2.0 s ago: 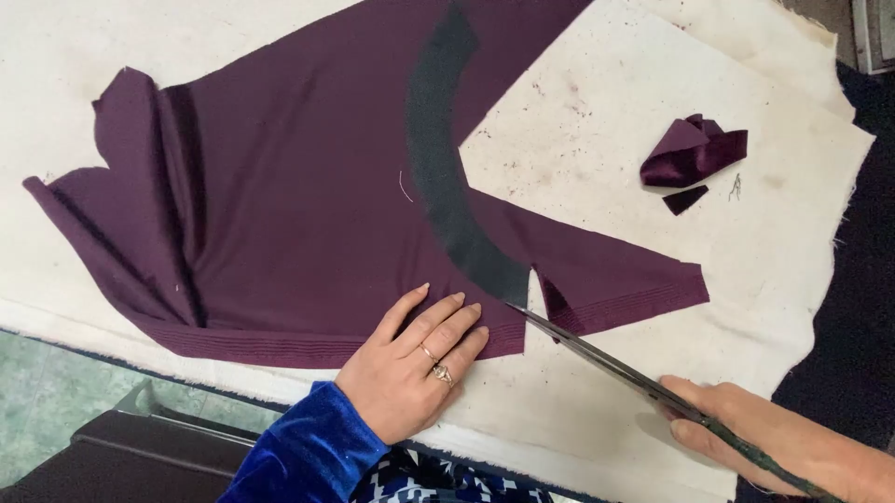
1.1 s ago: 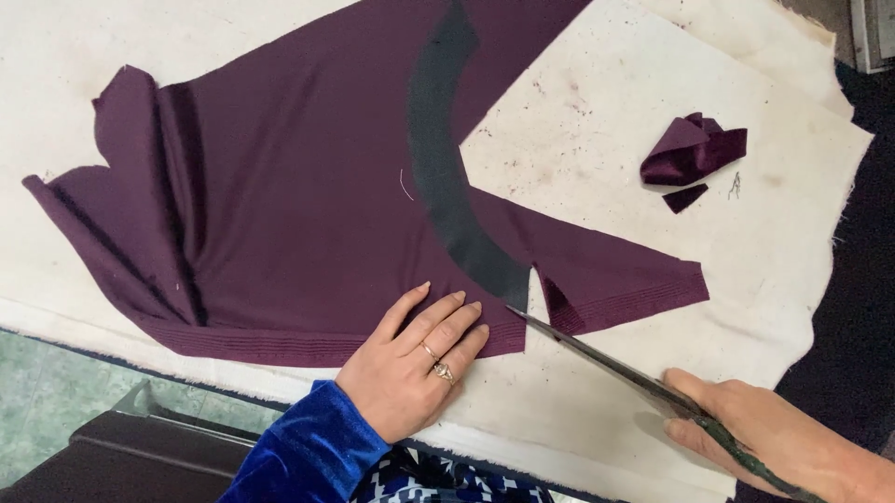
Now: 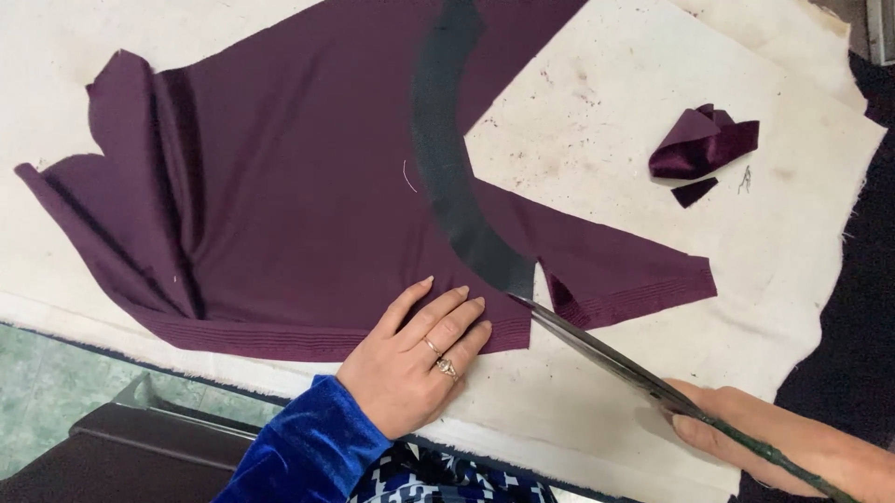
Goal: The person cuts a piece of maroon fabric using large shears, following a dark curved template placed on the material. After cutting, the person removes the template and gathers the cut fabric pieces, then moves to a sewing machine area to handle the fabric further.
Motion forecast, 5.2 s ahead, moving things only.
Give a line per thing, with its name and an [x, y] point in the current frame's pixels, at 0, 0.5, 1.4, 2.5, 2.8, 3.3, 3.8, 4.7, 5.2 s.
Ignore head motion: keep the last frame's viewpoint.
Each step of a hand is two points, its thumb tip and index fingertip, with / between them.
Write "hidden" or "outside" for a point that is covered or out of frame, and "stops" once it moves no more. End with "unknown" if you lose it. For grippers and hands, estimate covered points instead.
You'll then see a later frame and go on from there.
large shears with green-wrapped handles: [671, 397] [669, 393] [644, 385] [616, 393] [602, 394] [579, 395] [566, 401] [540, 390] [530, 398]
left hand: [470, 361]/[490, 325] [469, 366]/[490, 323] [475, 351]/[488, 330] [301, 330]/[319, 300] [298, 333]/[318, 297] [295, 328]/[319, 299] [166, 278]/[191, 223] [162, 276]/[194, 218] [167, 274]/[197, 218]
right hand: [678, 427]/[643, 390] [662, 417]/[646, 429] [638, 412]/[665, 427] [604, 412]/[632, 437] [592, 420]/[619, 437] [562, 417]/[587, 443] [549, 425]/[576, 451] [521, 414]/[549, 445] [506, 414]/[531, 452]

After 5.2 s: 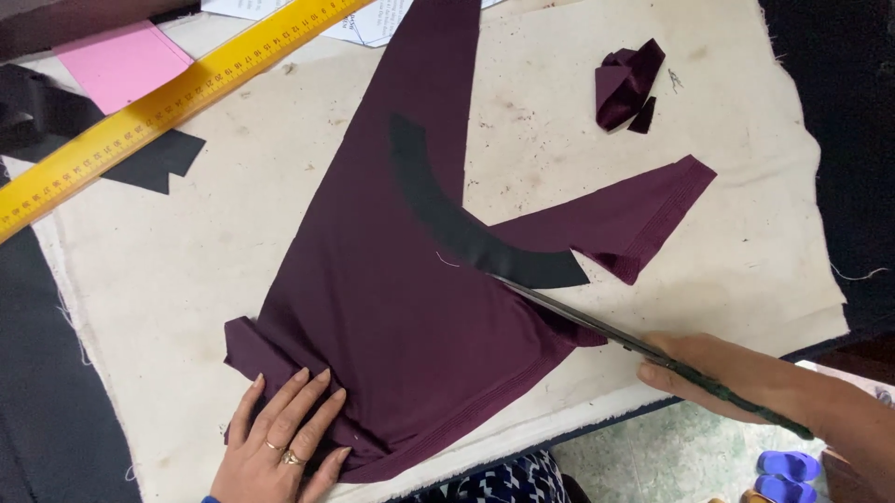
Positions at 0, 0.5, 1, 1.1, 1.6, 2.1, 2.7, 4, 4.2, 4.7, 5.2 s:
large shears with green-wrapped handles: [639, 347] [625, 345] [610, 349] [607, 348] [602, 347] [603, 350] [587, 342] [536, 344] [534, 342] [533, 341] [516, 340]
large maroon fabric piece: [401, 295] [401, 293] [403, 293] [403, 292] [404, 293] [406, 294] [408, 292] [387, 282] stops
left hand: [346, 443]/[340, 394] [348, 441]/[342, 393] [348, 442]/[341, 394] [349, 443]/[341, 395] [349, 443]/[341, 393] [351, 442]/[343, 394] [349, 440]/[344, 393] [291, 272]/[295, 229] [321, 241]/[327, 200] [334, 240]/[342, 198] [327, 242]/[333, 200]
right hand: [632, 370]/[669, 384] [617, 368]/[650, 381] [601, 371]/[627, 392] [598, 370]/[627, 391] [592, 369]/[627, 387] [594, 369]/[591, 385] [573, 363]/[606, 379] [520, 359]/[542, 389] [514, 359]/[549, 388] [513, 350]/[531, 386] [495, 345]/[507, 396]

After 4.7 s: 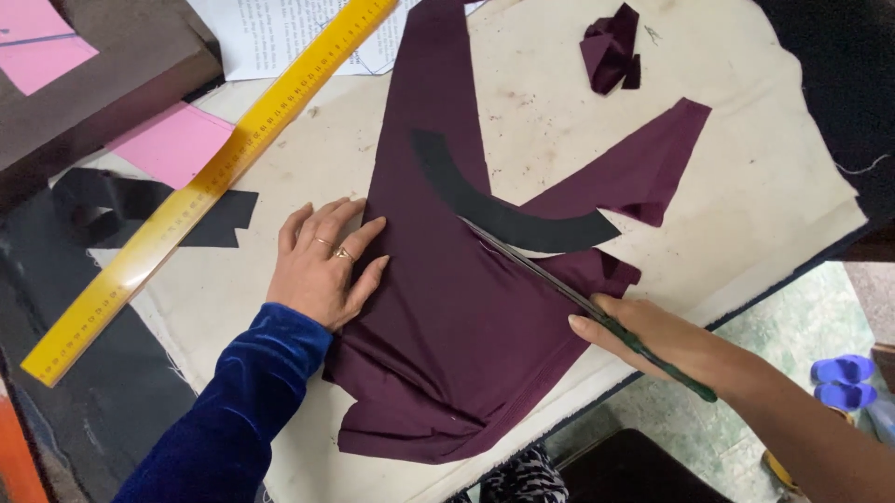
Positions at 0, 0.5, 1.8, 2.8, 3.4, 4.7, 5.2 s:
large shears with green-wrapped handles: [585, 303] [570, 305] [538, 306] [504, 301] [477, 291] [446, 275] [551, 258]
left hand: [387, 258]/[386, 219] [382, 261]/[377, 224] [379, 260]/[375, 222] [378, 260]/[374, 223] stops
right hand: [570, 315]/[592, 344] [554, 314]/[575, 357] [522, 317]/[540, 353] [483, 309]/[520, 349] [457, 296]/[484, 342] [421, 261]/[454, 318] [539, 282]/[568, 299]

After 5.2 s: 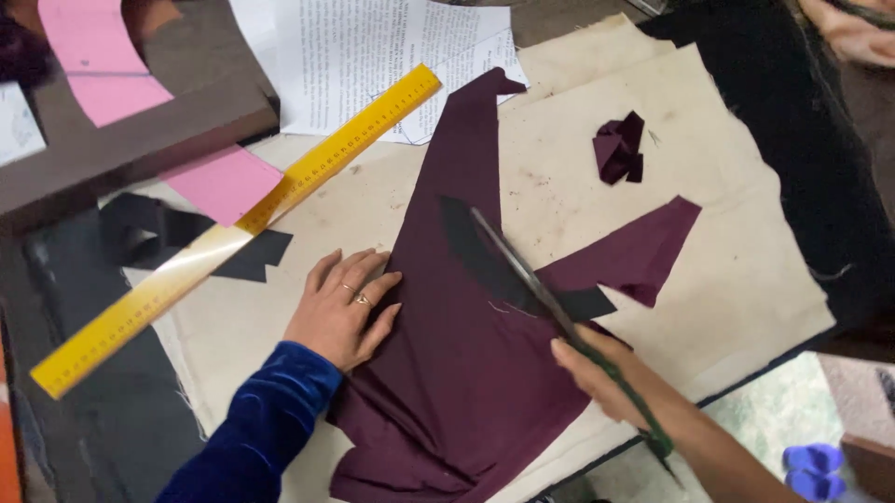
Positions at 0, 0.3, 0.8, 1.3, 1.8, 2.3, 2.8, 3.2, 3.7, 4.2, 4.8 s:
large shears with green-wrapped handles: [562, 323] [634, 291] [708, 283] [755, 294] [753, 318] [743, 335] [739, 339] [723, 374] [693, 394] stops
large maroon fabric piece: [454, 340] [454, 340] [486, 326] [492, 328] [496, 324] [483, 330] stops
left hand: [397, 305]/[398, 275] [396, 301]/[402, 276] [631, 365]/[616, 336] [631, 348]/[610, 344] [616, 310]/[609, 304] [609, 316]/[611, 305] [605, 328]/[617, 306] [613, 329]/[619, 304] stops
right hand: [549, 344]/[575, 363] [634, 319]/[658, 329] [730, 304]/[751, 302] [805, 310]/[760, 295] [783, 338]/[786, 349] [785, 352]/[743, 350] [768, 357]/[775, 380] [754, 394]/[752, 429] [727, 411]/[707, 440] [703, 410]/[706, 443] [701, 415]/[692, 440]

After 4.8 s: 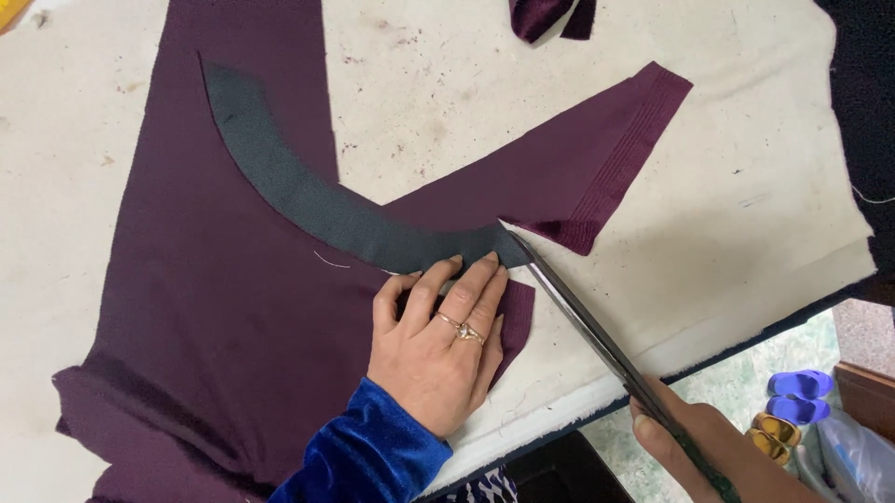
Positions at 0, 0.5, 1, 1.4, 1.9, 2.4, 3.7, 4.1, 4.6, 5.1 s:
large shears with green-wrapped handles: [631, 379] [631, 380] [634, 382] [617, 390] [620, 404] [619, 400] [623, 403] [676, 364] [721, 252] [726, 197]
left hand: [500, 310]/[504, 268] [501, 313]/[505, 269] [503, 310]/[510, 269] [493, 322]/[499, 282] [499, 327]/[508, 286] [501, 325]/[510, 284] [504, 330]/[514, 286] [502, 330]/[506, 287] [505, 335]/[511, 292] [555, 331]/[515, 288]
right hand: [634, 412]/[622, 437] [633, 411]/[618, 429] outside/[639, 393] [615, 420]/[629, 444] [616, 428]/[619, 457] [611, 427]/[619, 453] [620, 432]/[611, 456] [763, 404]/[785, 429] [745, 281]/[761, 292] [757, 215]/[774, 231]

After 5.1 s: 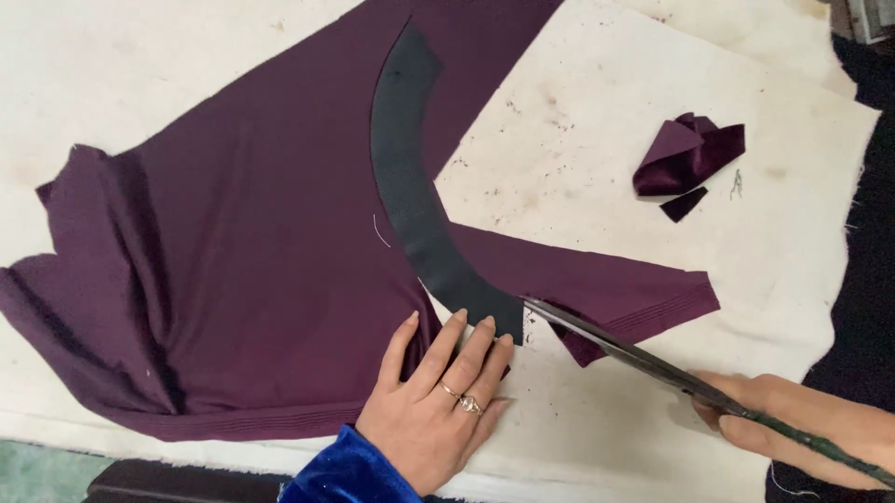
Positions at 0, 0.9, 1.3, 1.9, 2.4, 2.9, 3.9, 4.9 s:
large shears with green-wrapped handles: [695, 388] [711, 372] [714, 370] [716, 366] [714, 368] [714, 366] [680, 374] [663, 380]
right hand: [711, 418]/[711, 439] [719, 400]/[685, 405] [716, 397]/[725, 406] [716, 393]/[695, 400] [717, 392]/[688, 398] [706, 394]/[696, 404] [675, 404]/[702, 422] [662, 411]/[688, 430]

